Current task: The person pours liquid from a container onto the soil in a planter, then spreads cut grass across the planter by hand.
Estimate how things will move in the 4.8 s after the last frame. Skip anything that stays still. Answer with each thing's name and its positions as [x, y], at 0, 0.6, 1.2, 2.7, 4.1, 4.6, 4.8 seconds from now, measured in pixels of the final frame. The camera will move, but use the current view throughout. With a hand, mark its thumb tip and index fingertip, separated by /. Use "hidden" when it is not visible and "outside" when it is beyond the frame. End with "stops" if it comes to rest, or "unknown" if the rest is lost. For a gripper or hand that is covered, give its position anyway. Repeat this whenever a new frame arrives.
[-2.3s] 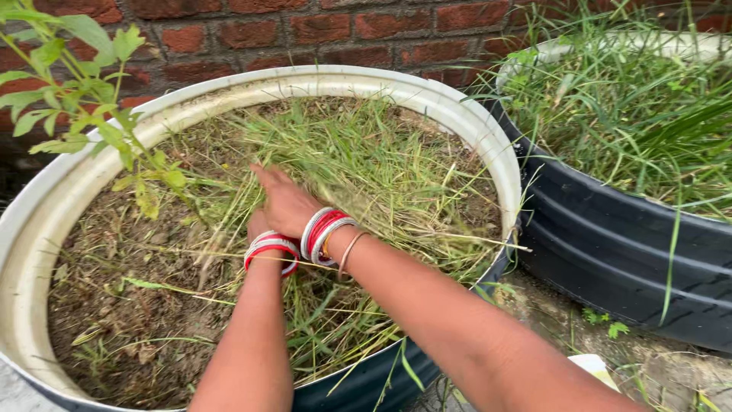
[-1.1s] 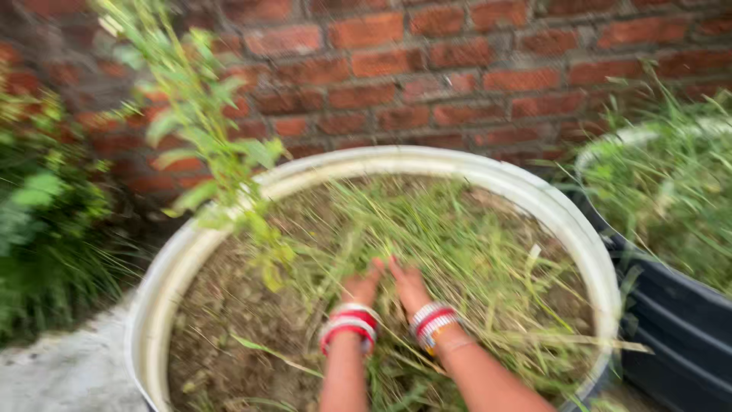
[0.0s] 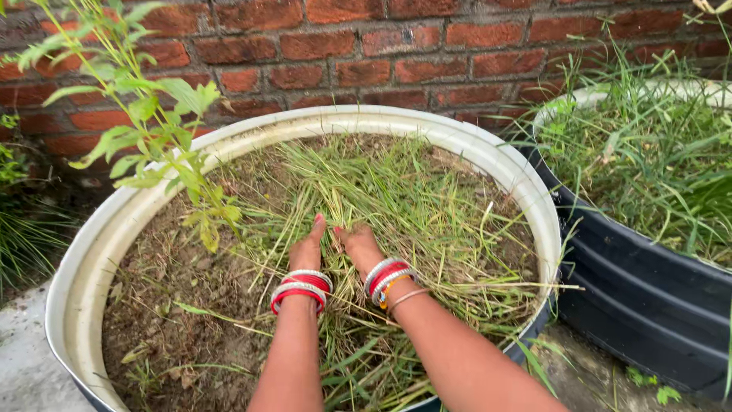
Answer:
pile of cut green grass: [372, 223] [365, 215] [360, 208] [352, 199] [349, 198] stops
left hand: [319, 223]/[316, 242] [324, 233]/[315, 230] [326, 219]/[314, 218] [329, 216]/[331, 211] [311, 206]/[293, 199] [323, 223]/[309, 208] [320, 223]/[309, 213]
right hand: [335, 228]/[341, 229] [337, 223]/[342, 238] [328, 211]/[337, 229] [351, 198]/[363, 183] [356, 197]/[367, 200] [337, 210]/[350, 207] [354, 211]/[367, 211]

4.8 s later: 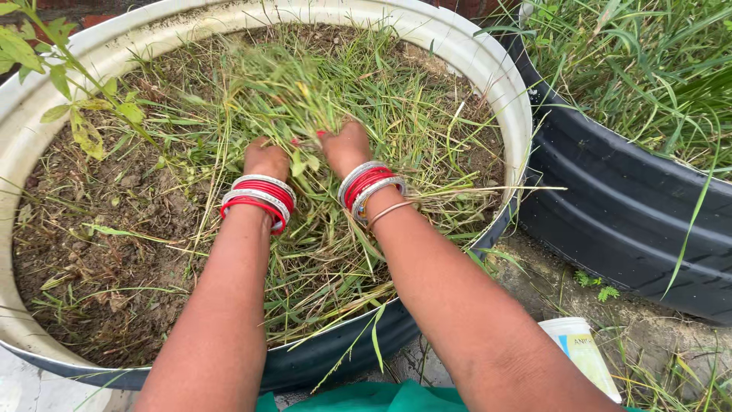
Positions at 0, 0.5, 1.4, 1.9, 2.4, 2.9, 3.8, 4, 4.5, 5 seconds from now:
pile of cut green grass: [307, 120] [306, 123] [297, 124] [311, 147] [286, 134] [280, 135] [298, 135] [292, 133] [295, 139] [290, 132]
left hand: [277, 152]/[264, 141] [250, 138]/[235, 131] [281, 146]/[278, 164] [261, 162]/[257, 170] [295, 175]/[273, 171] [255, 169]/[237, 174] [267, 187]/[224, 160] [264, 179]/[221, 137] [311, 186]/[286, 170] [266, 164]/[255, 163]
right hand: [314, 135]/[331, 137] [332, 109]/[356, 112] [298, 125]/[312, 128] [353, 143]/[402, 121] [310, 171]/[318, 155] [326, 140]/[342, 137] [314, 178]/[376, 158] [312, 173]/[331, 189] [314, 132]/[309, 146] [302, 151]/[308, 156]

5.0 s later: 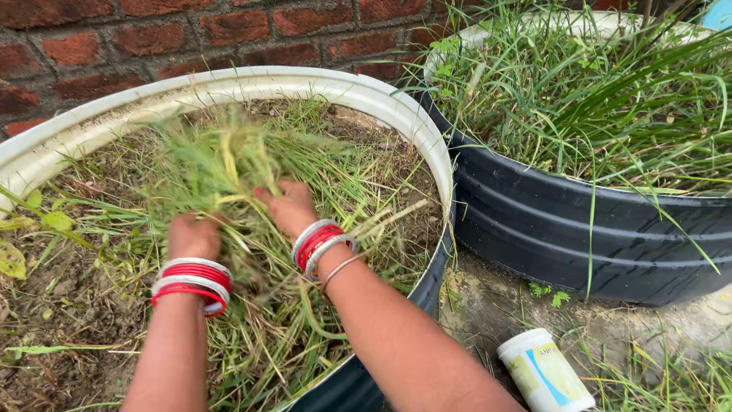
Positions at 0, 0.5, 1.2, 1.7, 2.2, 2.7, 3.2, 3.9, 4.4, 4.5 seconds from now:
pile of cut green grass: [240, 183] [257, 187] [256, 180] [227, 185] [241, 185] [217, 193] [240, 199] [231, 184] [236, 203] [235, 203]
left hand: [220, 216]/[209, 216] [250, 240]/[241, 228] [202, 200]/[192, 192] [238, 220]/[225, 214] [216, 207]/[212, 221] [176, 209]/[161, 198] [244, 245]/[207, 238] [219, 195]/[217, 218] [214, 220]/[203, 236] [216, 218]/[206, 236]
right hand: [253, 199]/[261, 203] [282, 183]/[292, 203] [293, 176]/[301, 173] [242, 174]/[237, 196] [239, 192]/[263, 228] [243, 245]/[259, 243] [316, 219]/[361, 174] [231, 226]/[237, 218] [311, 181]/[334, 161] [312, 207]/[345, 204]

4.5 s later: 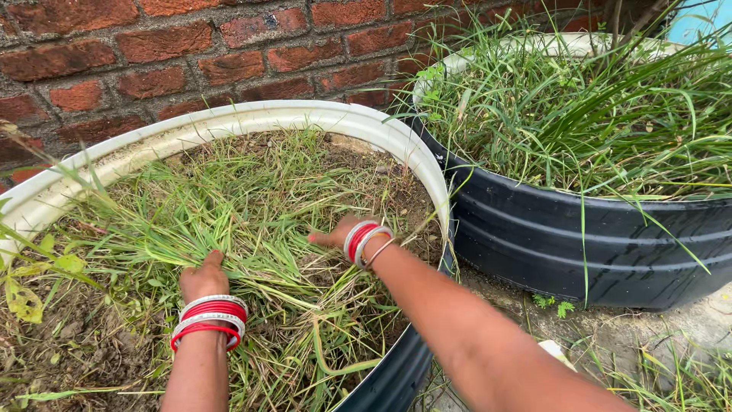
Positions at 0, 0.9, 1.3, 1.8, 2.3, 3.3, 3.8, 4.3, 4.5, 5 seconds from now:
pile of cut green grass: [234, 235] [233, 205] [254, 231] [250, 233] [256, 217] [255, 219] [257, 217] [276, 216] [281, 218] [290, 216]
left hand: [216, 251]/[207, 269] [233, 232]/[227, 218] [223, 268]/[170, 233] [245, 287]/[203, 257] [242, 257]/[230, 224] [202, 297]/[169, 311] [197, 302]/[191, 300] [163, 305]/[159, 303] [175, 324]/[140, 317] [221, 303]/[219, 304]
right hand: [310, 233]/[343, 228] [242, 259]/[265, 203] [302, 217]/[328, 225] [318, 247]/[315, 237] [301, 235]/[291, 223] [244, 307]/[223, 263] [214, 359]/[188, 275] [281, 243]/[271, 233] [284, 260]/[271, 246] [280, 267]/[268, 252]

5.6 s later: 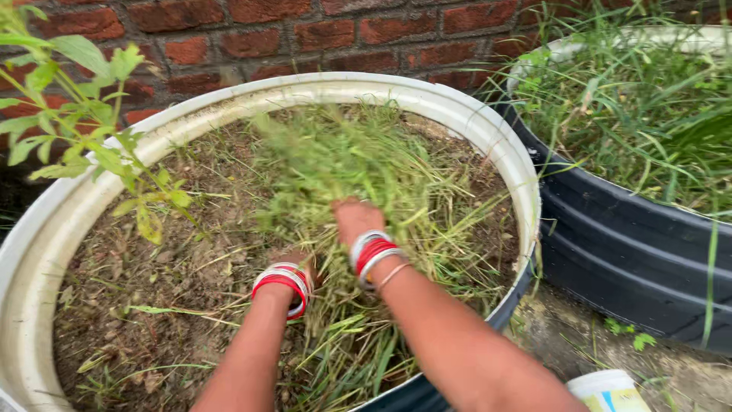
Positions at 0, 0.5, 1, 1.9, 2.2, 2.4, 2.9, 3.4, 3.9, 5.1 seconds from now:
pile of cut green grass: [349, 183] [332, 169] [351, 172] [359, 182] [350, 180] [373, 180] [346, 187] [336, 184] [340, 189] [344, 193]
left hand: [308, 274]/[307, 270] [269, 269]/[270, 254] [297, 232]/[279, 219] [293, 201]/[290, 208] [317, 223]/[297, 220] [331, 263]/[320, 254] [262, 261]/[249, 256] [279, 297]/[275, 280] [253, 283]/[234, 280] [255, 311]/[246, 302]
right hand: [350, 219]/[341, 207] [312, 293]/[278, 231] [361, 221]/[361, 193] [360, 220]/[364, 204] [325, 227]/[322, 168] [285, 229]/[265, 193] [281, 321]/[269, 248] [278, 325]/[264, 262] [292, 280]/[289, 276] [287, 302]/[278, 296]

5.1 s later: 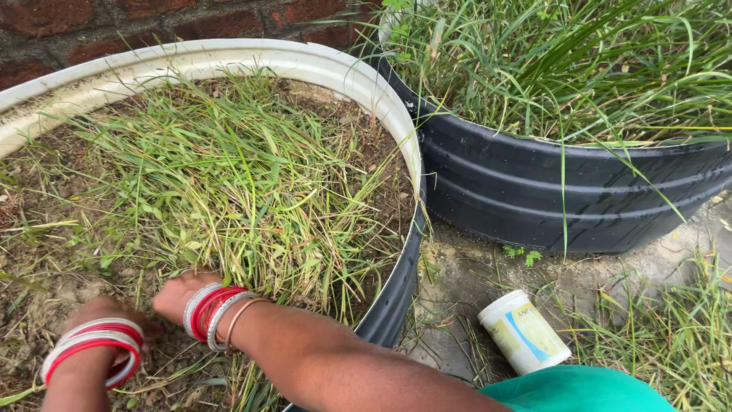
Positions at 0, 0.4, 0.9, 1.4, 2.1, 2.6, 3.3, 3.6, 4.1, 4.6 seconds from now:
pile of cut green grass: [234, 177] [229, 174] [227, 178] [229, 177] [239, 188] [239, 172] [229, 162] [229, 161] [255, 162] [215, 149]
left hand: [145, 330]/[134, 322] [140, 323]/[103, 321] [169, 316]/[150, 305] [146, 321]/[126, 325] [119, 275]/[93, 267] [130, 257]/[101, 241] [137, 247]/[131, 241] [140, 250]/[111, 232] [197, 246]/[167, 238] [186, 223]/[184, 215]
right hand: [183, 312]/[172, 308] [185, 297]/[179, 295] [175, 337]/[155, 281] [181, 301]/[165, 290] [147, 280]/[140, 256] [185, 266]/[155, 239] [149, 250]/[132, 236] [188, 256]/[161, 234] [204, 208]/[184, 195] [201, 223]/[224, 212]

